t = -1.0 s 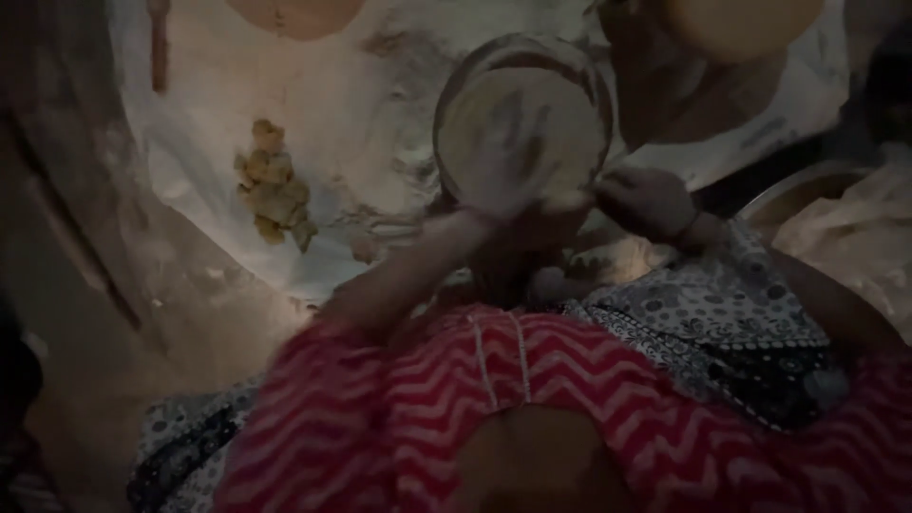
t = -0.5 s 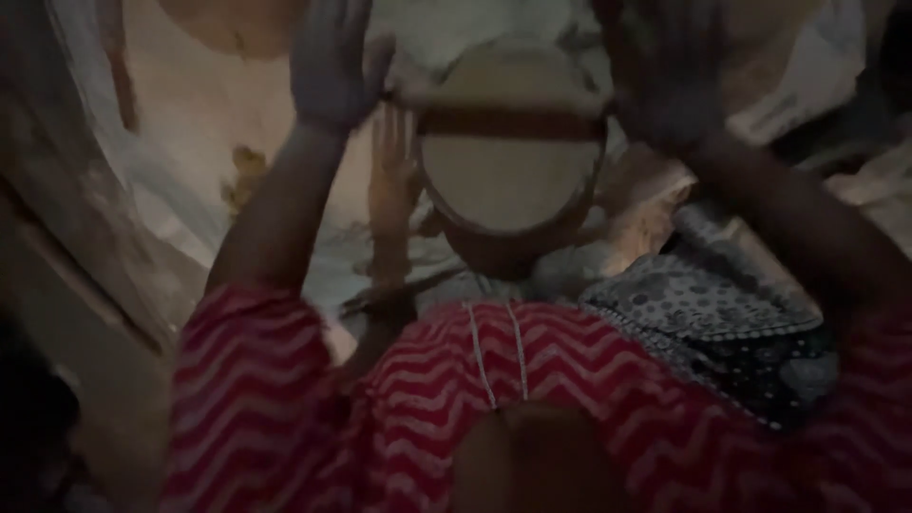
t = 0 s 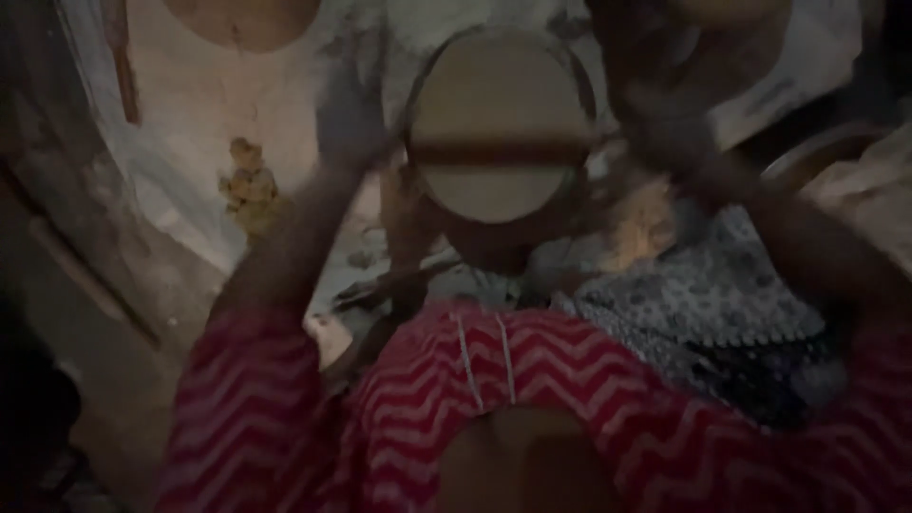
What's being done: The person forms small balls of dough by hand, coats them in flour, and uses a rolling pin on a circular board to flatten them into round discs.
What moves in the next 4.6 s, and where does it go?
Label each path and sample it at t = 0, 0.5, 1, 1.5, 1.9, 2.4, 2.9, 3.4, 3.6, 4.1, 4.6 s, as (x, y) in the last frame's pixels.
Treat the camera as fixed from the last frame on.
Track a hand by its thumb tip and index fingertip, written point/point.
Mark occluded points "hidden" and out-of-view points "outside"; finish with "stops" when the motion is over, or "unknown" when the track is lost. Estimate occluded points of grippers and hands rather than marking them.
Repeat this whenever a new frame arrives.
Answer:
wooden rolling pin: (497, 134) (488, 221) (501, 213) (491, 125) (490, 106) (472, 213) (504, 220) stops
flat round dough disc: (497, 125) (497, 124) (511, 127) (499, 144) (496, 130) (503, 117) (508, 133) (452, 121) (544, 78) outside outside
left hand: (402, 83)/(381, 21) (486, 199)/(508, 153) (526, 159)/(509, 99) (364, 90)/(344, 40) (385, 75)/(358, 14) (431, 134)/(405, 90) (487, 116)/(481, 91) (476, 84)/(455, 43) (507, 82)/(495, 28) (473, 115)/(458, 54) (475, 110)/(463, 51)
right hand: (618, 125)/(617, 106) (597, 239)/(593, 229) (614, 217)/(591, 195) (595, 125)/(598, 65) (609, 108)/(604, 60) (582, 235)/(560, 210) (550, 139)/(534, 133) (521, 108)/(498, 76) (555, 55)/(513, 37) outside outside

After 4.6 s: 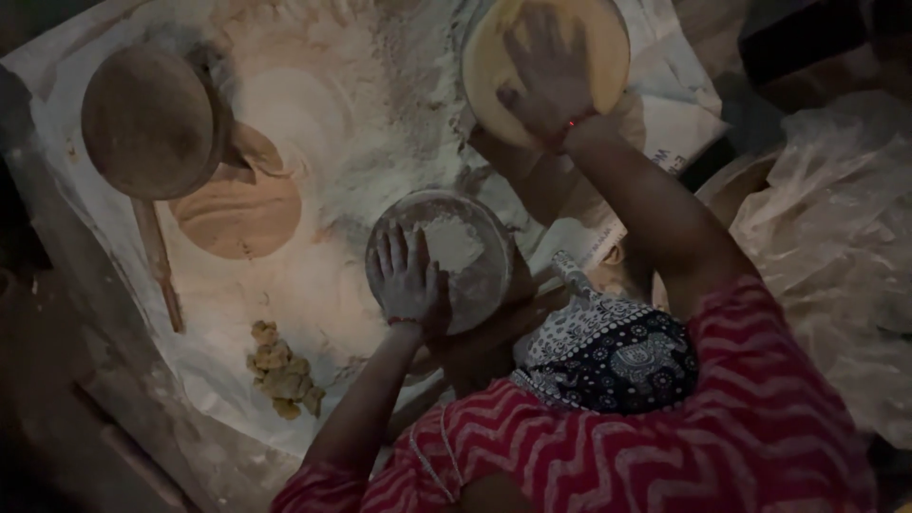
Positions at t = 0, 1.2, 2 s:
flat round dough disc: (549, 66) (518, 68) (518, 68)
black smartphone: (802, 38) (745, 56) (407, 141)
left hand: (437, 265)/(416, 227) (258, 363)/(228, 326) (282, 358)/(285, 295)
right hand: (498, 91)/(507, 26) (768, 33)/(803, 30) (452, 151)/(438, 108)

